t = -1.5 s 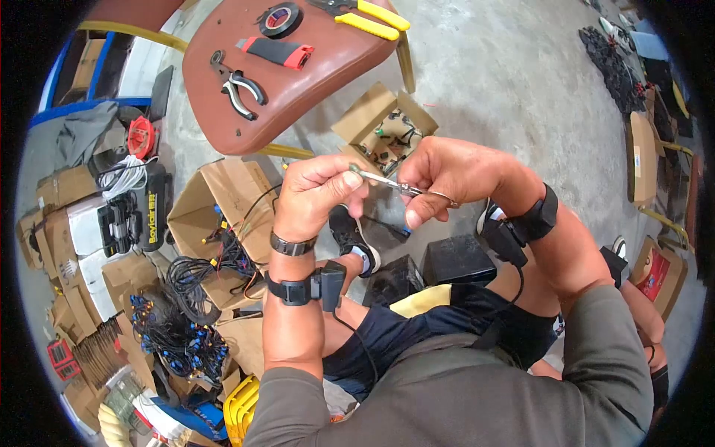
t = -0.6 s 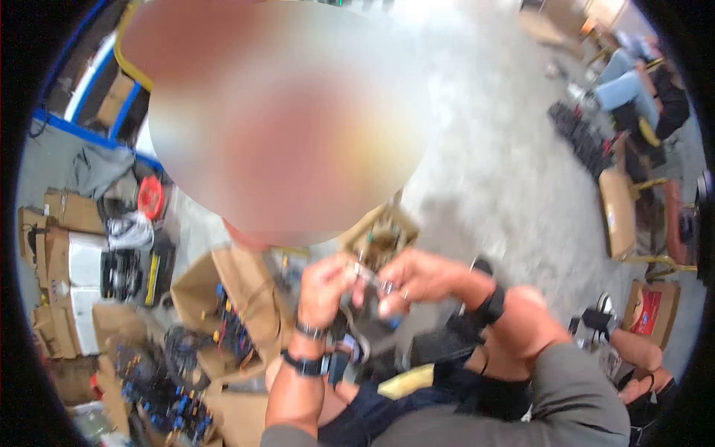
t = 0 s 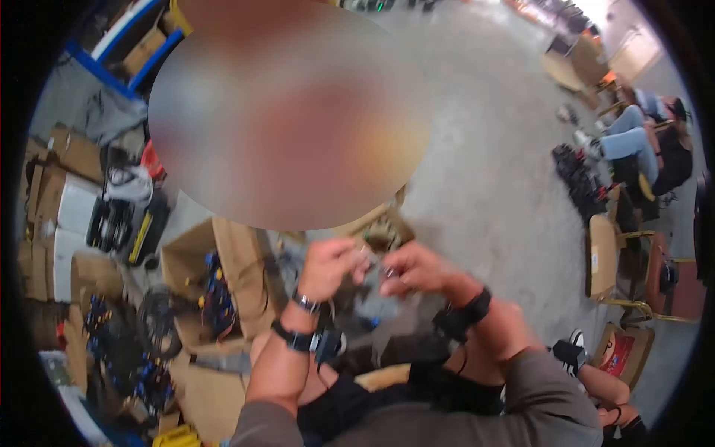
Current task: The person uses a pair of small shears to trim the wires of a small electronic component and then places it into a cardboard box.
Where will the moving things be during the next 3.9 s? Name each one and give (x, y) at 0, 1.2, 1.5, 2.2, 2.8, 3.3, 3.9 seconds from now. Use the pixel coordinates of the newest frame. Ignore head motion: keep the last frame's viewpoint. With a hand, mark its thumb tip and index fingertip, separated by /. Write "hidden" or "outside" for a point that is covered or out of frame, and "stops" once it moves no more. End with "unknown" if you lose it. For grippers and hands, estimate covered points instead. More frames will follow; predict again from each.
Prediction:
small metal shears: (389, 272) (390, 267) (387, 264) (383, 254) stops
left hand: (363, 253)/(365, 260) (363, 255)/(366, 244) (359, 249)/(362, 241) (363, 249)/(364, 239) (369, 251)/(367, 244) (367, 253)/(366, 248) (361, 247)/(358, 241)
right hand: (382, 294)/(387, 290) (390, 293)/(401, 289) (387, 290)/(398, 281) (382, 277)/(390, 251) (382, 276)/(390, 251) (380, 280)/(393, 258) (381, 271)/(392, 258)

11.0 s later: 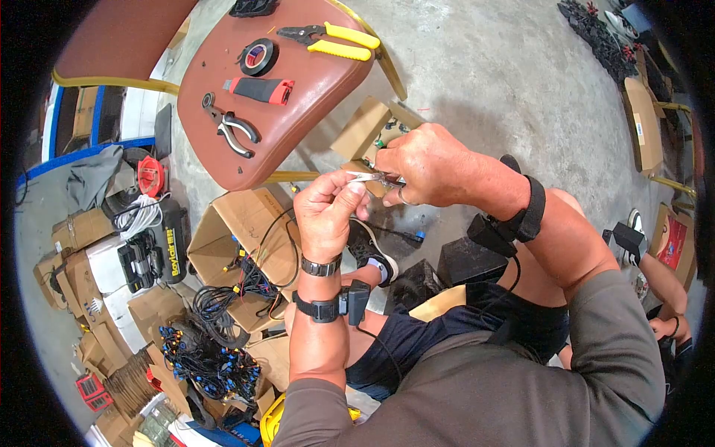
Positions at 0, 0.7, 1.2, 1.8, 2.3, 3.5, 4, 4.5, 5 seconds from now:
small metal shears: (382, 178) (382, 158) (396, 145) (388, 154) (379, 169) (399, 183) (400, 191) (401, 191) (400, 181)
small electronic component: (357, 180) (358, 156) (377, 140) (367, 151) (361, 167) (378, 186) (381, 191) (380, 194) (377, 182)
left hand: (357, 185)/(360, 177) (358, 162)/(358, 152) (376, 145)/(373, 135) (365, 157)/(360, 148) (360, 174)/(352, 166) (377, 195)/(374, 177) (381, 201)/(378, 185) (378, 204)/(377, 183) (372, 190)/(374, 169)
right hand: (395, 194)/(397, 174) (395, 170)/(403, 154) (401, 155)/(413, 141) (399, 169)/(408, 152) (388, 188)/(400, 168) (411, 208)/(415, 185) (413, 214)/(416, 186) (414, 211)/(415, 192) (409, 202)/(414, 178)

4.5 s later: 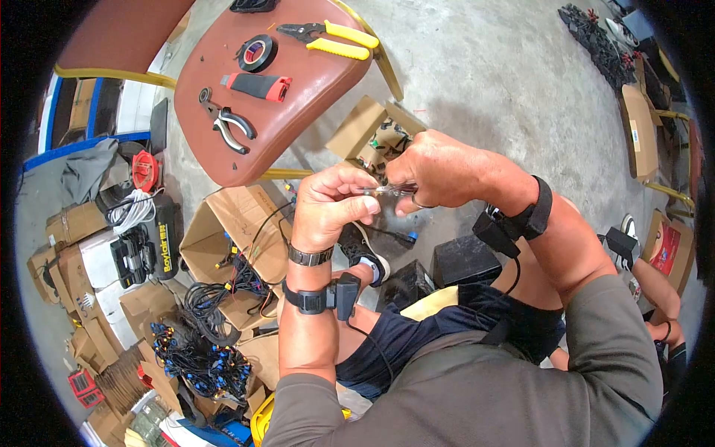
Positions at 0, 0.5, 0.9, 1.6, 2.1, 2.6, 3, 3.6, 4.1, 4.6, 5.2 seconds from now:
left hand: (372, 203)/(371, 182) (367, 188)/(369, 168) (371, 194)/(370, 173) (368, 198)/(368, 177) (373, 198)/(370, 177) stops

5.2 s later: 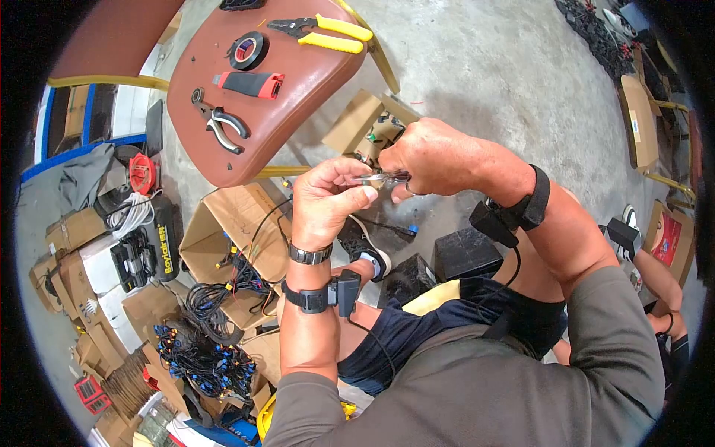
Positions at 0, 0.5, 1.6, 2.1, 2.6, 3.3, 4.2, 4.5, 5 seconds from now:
small metal shears: (388, 178) (391, 180) (386, 170) (395, 174) (410, 145) (428, 117) (433, 100) (405, 131) (365, 192)
small electronic component: (373, 182) (378, 182) (374, 172) (383, 177) (358, 175) hidden (375, 130) (355, 140) (329, 187)
left hand: (372, 191)/(365, 170) (377, 193)/(370, 172) (370, 178)/(367, 162) (381, 185)/(375, 176) (347, 170)/(340, 161) (337, 95)/(333, 89) (369, 129)/(366, 124) (345, 140)/(341, 132) (320, 189)/(309, 171)
right hand: (403, 196)/(407, 173) (403, 204)/(407, 178) (412, 173)/(412, 165) (412, 167)/(409, 163) (422, 159)/(424, 138) (439, 132)/(442, 114) (434, 123)/(449, 103) (412, 154)/(419, 134) (372, 210)/(379, 187)

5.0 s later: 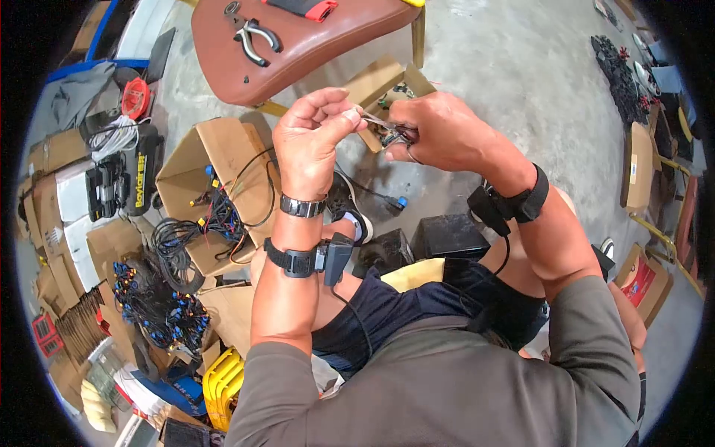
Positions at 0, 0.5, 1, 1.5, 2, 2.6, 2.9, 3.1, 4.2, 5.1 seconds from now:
small metal shears: (393, 131) (402, 137) (408, 143) (407, 147) (405, 142) (405, 137) (404, 134) (404, 133) (398, 133) (405, 125)
small electronic component: (361, 113) (369, 128) (376, 134) (380, 131) (381, 125) stops
left hand: (351, 112)/(344, 92) (364, 131)/(356, 101) (370, 133)/(366, 110) (371, 133)/(374, 122) (375, 130)/(384, 116) (376, 123)/(383, 114) (379, 124)/(385, 117) (383, 125)/(388, 122) (378, 127)/(381, 127) (374, 120)/(375, 114)
right hand: (396, 151)/(409, 130) (408, 162)/(419, 141) (414, 166)/(421, 144) (410, 180)/(417, 154) (403, 183)/(402, 163) (400, 180)/(389, 165) (401, 176)/(387, 163) (402, 175)/(390, 161) (395, 181)/(392, 165) (407, 158)/(423, 123)

